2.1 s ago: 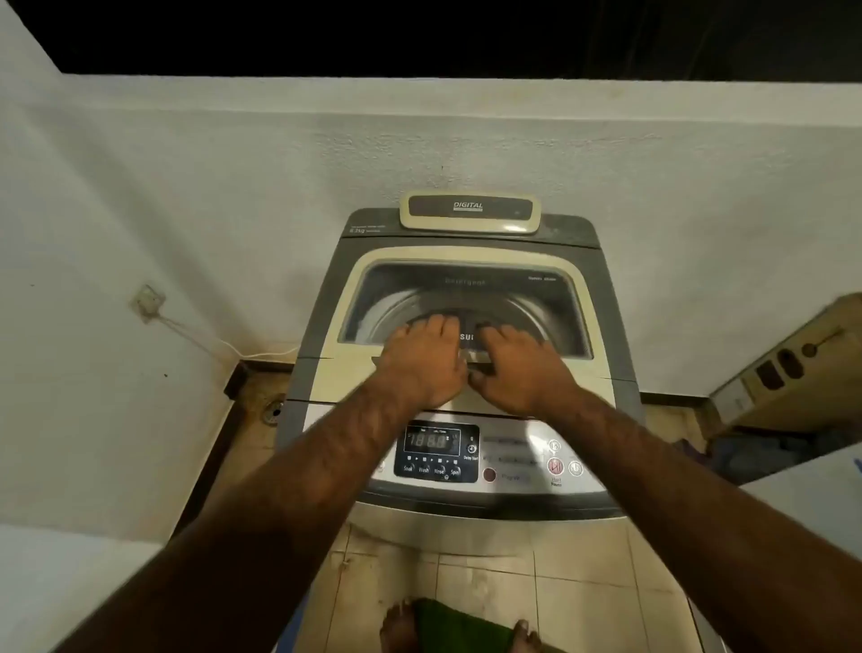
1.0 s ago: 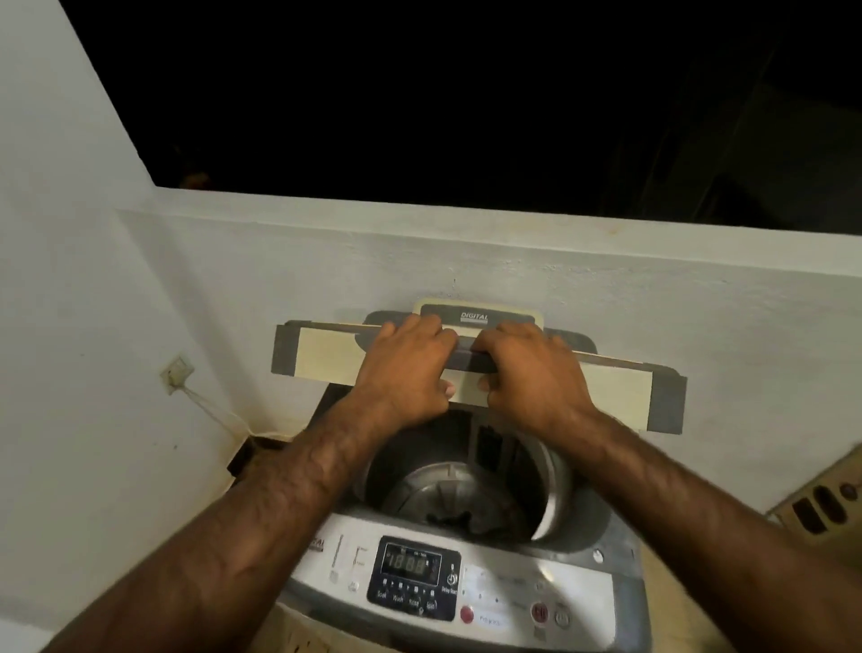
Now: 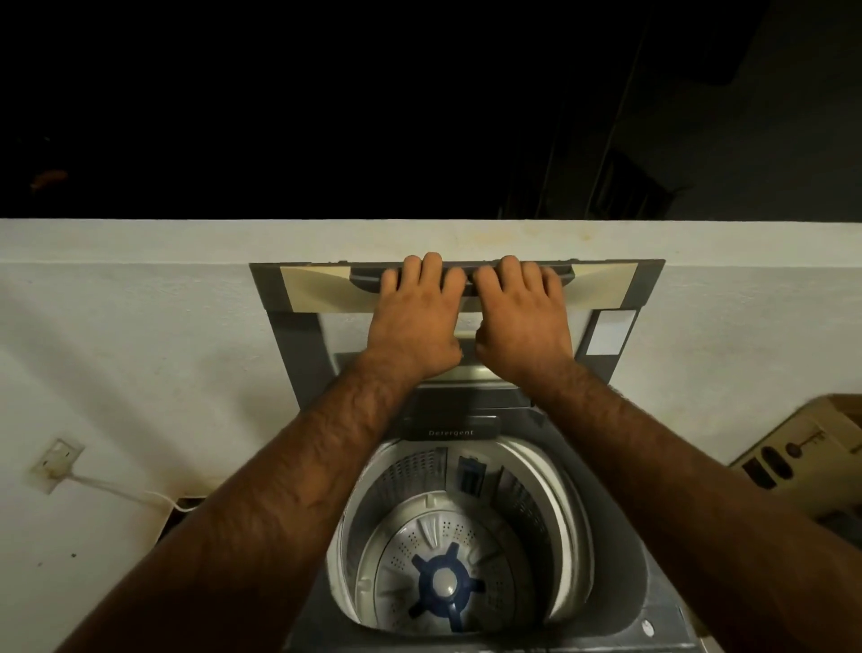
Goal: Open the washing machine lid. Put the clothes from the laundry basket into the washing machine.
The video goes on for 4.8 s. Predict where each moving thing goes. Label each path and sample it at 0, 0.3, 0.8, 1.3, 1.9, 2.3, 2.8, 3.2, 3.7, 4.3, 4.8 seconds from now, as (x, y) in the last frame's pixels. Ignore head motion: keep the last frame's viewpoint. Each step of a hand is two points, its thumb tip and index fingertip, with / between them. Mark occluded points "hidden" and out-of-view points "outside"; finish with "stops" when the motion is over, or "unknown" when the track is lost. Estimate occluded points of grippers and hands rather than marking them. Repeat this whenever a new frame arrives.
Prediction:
left hand: (453, 337)/(454, 278) (451, 347)/(455, 281) (451, 368)/(463, 299) (449, 362)/(454, 269) (460, 360)/(457, 265) (615, 418)/(635, 366) outside outside outside outside outside
right hand: (482, 338)/(483, 285) (476, 348)/(484, 292) (499, 366)/(503, 308) (503, 363)/(507, 270) (501, 365)/(503, 271) (625, 417)/(627, 356) outside outside outside outside outside

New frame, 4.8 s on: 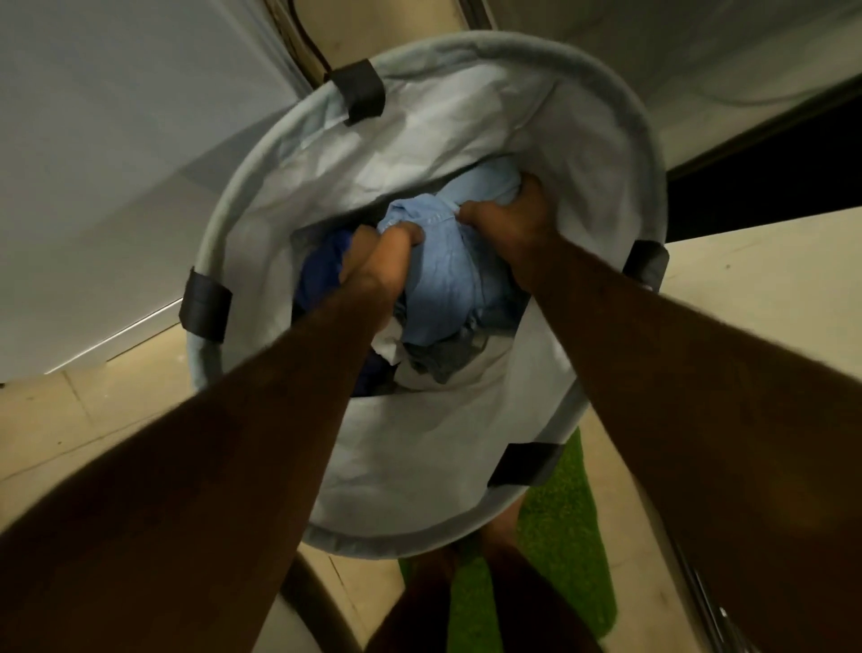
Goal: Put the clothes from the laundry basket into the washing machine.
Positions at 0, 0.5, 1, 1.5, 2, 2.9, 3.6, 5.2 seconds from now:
light blue denim garment: (451, 263) (449, 258) (397, 273) hidden hidden hidden hidden hidden
left hand: (420, 224)/(398, 235) (398, 177)/(375, 193) unknown
right hand: (452, 208)/(511, 176) (483, 147)/(496, 152) unknown

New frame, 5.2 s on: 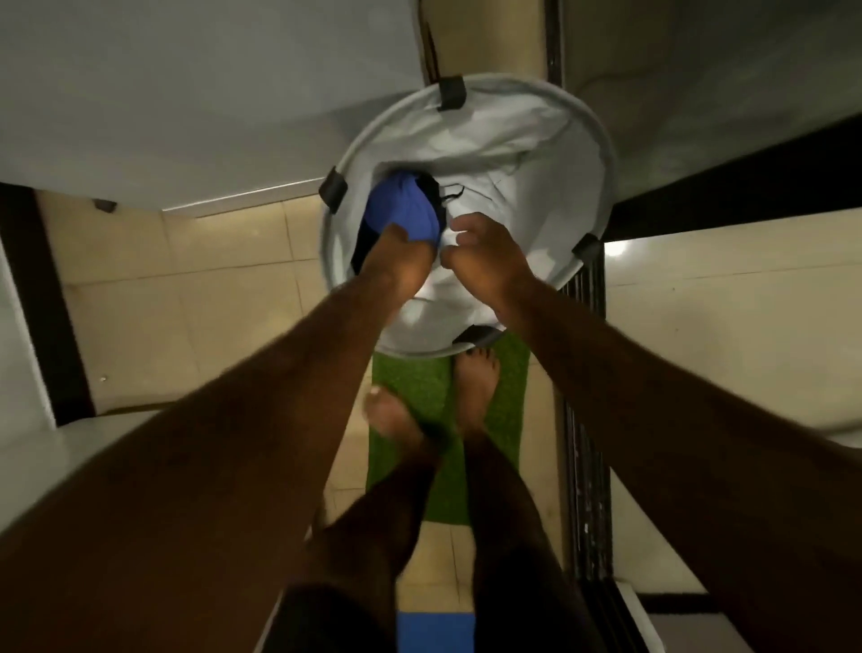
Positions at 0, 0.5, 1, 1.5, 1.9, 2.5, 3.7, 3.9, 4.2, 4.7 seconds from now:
royal blue and navy garment: (401, 215) (410, 218) (399, 224) (407, 224) (434, 239) outside outside outside outside outside
left hand: (430, 251)/(411, 257) (400, 216)/(382, 218) (383, 201)/(393, 224) (394, 222)/(410, 228) (423, 252)/(420, 242) unknown
right hand: (446, 259)/(447, 236) (432, 189)/(436, 195) (407, 186)/(422, 182) (422, 194)/(424, 199) (461, 209)/(452, 176) unknown

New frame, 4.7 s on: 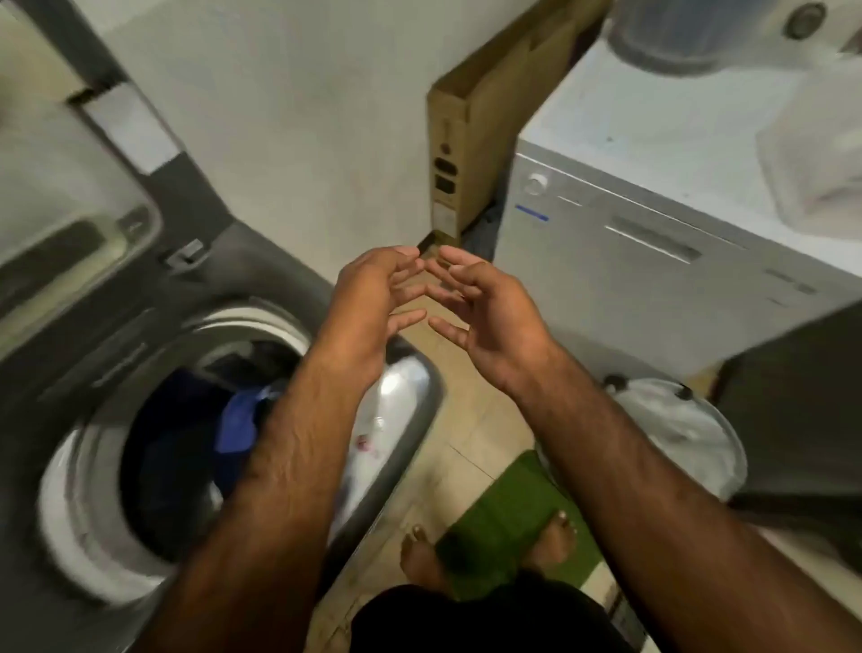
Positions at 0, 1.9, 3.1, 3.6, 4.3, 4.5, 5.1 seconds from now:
white garment: hidden (589, 468) (745, 393) (481, 320) (139, 386) (182, 408) (238, 445)
left hand: (409, 255)/(424, 252) (607, 440)/(592, 456) (823, 318)/(782, 336) (462, 227)/(454, 253) outside (13, 417)/(62, 412) (83, 431)/(115, 426)
right hand: (454, 272)/(438, 253) (622, 446)/(616, 457) outside/(852, 360) (546, 229)/(527, 249) (27, 307)/(80, 325) (129, 351)/(154, 361) (175, 371)/(174, 388)

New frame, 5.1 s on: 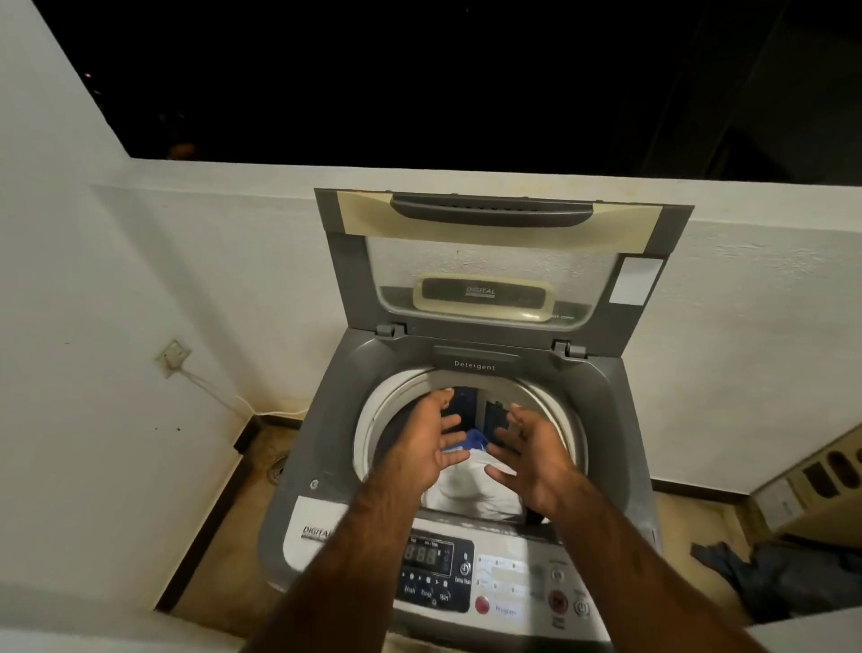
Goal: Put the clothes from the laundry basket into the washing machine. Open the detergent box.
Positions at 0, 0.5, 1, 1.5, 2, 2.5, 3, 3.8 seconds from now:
left hand: (453, 395)/(455, 402) (454, 356)/(459, 376) (469, 352)/(471, 359) (467, 351)/(464, 364) (466, 362)/(464, 374) (462, 374)/(469, 387) (467, 393)/(474, 409) (725, 412)/(734, 427)
right hand: (509, 411)/(495, 415) (507, 365)/(495, 374) (497, 363)/(483, 362) (494, 355)/(484, 368) (492, 366)/(480, 378) (493, 383)/(476, 391) (491, 394)/(477, 402) (779, 429)/(761, 422)

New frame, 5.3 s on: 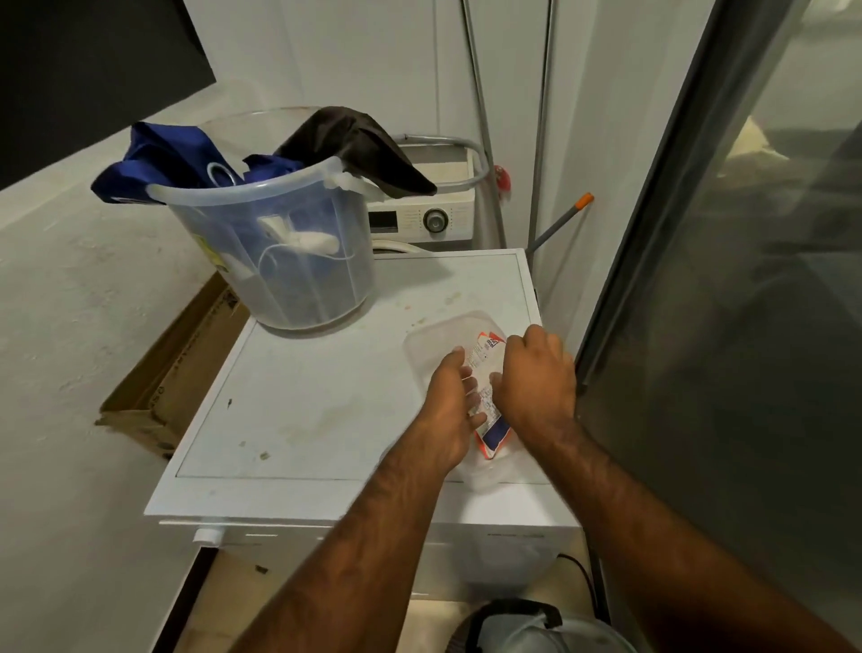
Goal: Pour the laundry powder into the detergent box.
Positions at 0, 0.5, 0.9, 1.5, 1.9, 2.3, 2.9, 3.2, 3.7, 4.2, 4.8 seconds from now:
white and orange laundry powder packet: (490, 393) (485, 397) (475, 394) (362, 371) outside hidden hidden hidden hidden hidden hidden
left hand: (464, 351)/(484, 368) (460, 352)/(477, 371) (450, 357)/(471, 371) (331, 350)/(380, 343) outside/(71, 507) outside unknown
right hand: (496, 371)/(515, 346) (488, 374)/(501, 355) (489, 360)/(493, 353) (352, 320)/(346, 305) outside unknown

